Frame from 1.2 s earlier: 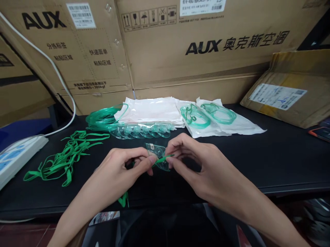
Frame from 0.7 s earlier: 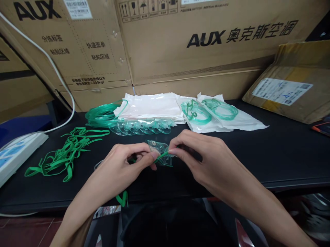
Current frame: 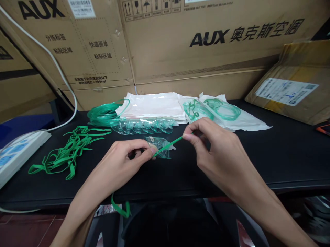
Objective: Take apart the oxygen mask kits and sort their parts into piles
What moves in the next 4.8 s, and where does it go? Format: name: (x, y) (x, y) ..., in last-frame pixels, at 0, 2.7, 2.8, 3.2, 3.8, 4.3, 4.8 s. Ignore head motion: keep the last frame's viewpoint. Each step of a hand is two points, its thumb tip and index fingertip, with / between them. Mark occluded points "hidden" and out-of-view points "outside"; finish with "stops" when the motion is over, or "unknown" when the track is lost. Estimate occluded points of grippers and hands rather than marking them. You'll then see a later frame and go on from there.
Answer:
clear oxygen mask: (160, 148) (328, 69) (278, 85) (183, 136) (181, 140) (172, 145) (177, 139)
green elastic strap: (166, 147) (204, 149) (194, 149) (158, 162) (156, 162) (150, 152) (160, 156)
left hand: (157, 147)/(152, 160) (135, 130)/(138, 130) (135, 130)/(138, 128) (151, 135)/(152, 127) (155, 139)/(161, 134) (157, 138)/(157, 133) (160, 148)/(161, 142)
right hand: (189, 134)/(187, 141) (318, 82)/(282, 67) (243, 110)/(239, 82) (171, 147)/(172, 127) (167, 155)/(169, 134) (171, 169)/(162, 129) (174, 137)/(174, 142)

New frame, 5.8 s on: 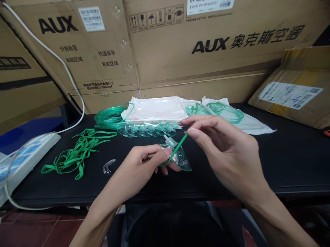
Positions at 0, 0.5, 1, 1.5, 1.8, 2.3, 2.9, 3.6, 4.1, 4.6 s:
clear oxygen mask: (177, 155) (179, 160) (174, 142) (177, 135) (188, 131) (191, 137) (189, 142) (189, 144) (187, 146) (186, 147)
green elastic strap: (174, 152) (177, 147) (156, 142) (163, 143) (171, 142) (177, 148) (175, 155) (175, 158) (172, 160) (171, 161)
coiled green oxygen tube: hidden hidden hidden hidden hidden hidden (105, 97) (114, 114) (105, 100) (91, 77)
left hand: (173, 148)/(178, 167) (179, 152)/(180, 166) (167, 142)/(166, 157) (170, 140)/(178, 143) (171, 141)/(173, 144) (117, 124)/(120, 116) (99, 92)/(98, 98) (116, 117)/(114, 115) (102, 93)/(96, 94) (78, 56)/(72, 58)
right hand: (191, 129)/(191, 134) (184, 135)/(186, 138) (168, 141)/(171, 130) (169, 139)/(174, 128) (177, 132)/(183, 120) (181, 140)/(178, 129) (179, 147)/(177, 134) (178, 150)/(175, 138) (176, 153)/(173, 141) (175, 154)/(172, 143)

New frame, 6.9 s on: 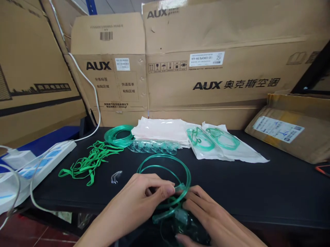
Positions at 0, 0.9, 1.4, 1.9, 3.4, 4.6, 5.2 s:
clear oxygen mask: (187, 225) (215, 208) (196, 192) hidden (185, 178) (180, 169) (186, 171)
green elastic strap: hidden (204, 235) (184, 223) hidden (183, 187) (176, 179) (181, 182)
left hand: (176, 189)/(177, 200) (167, 209)/(173, 198) (165, 200)/(168, 196) (148, 203)/(173, 198) (172, 173)/(175, 171) (166, 164)/(170, 172) (169, 165)/(173, 167)
right hand: (182, 237)/(177, 205) (209, 219)/(198, 192) (183, 197)/(183, 194) unknown

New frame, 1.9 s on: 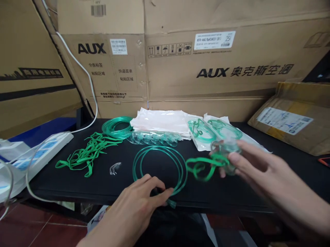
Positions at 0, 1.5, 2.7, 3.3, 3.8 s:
clear oxygen mask: hidden (187, 169) (182, 161) (187, 163) (184, 161)
green elastic strap: hidden (184, 179) (177, 170) (182, 174) (177, 170)
left hand: (148, 194)/(174, 189) (173, 165)/(176, 163) (167, 156)/(170, 163) (170, 157)/(174, 158) (167, 157)/(171, 165)

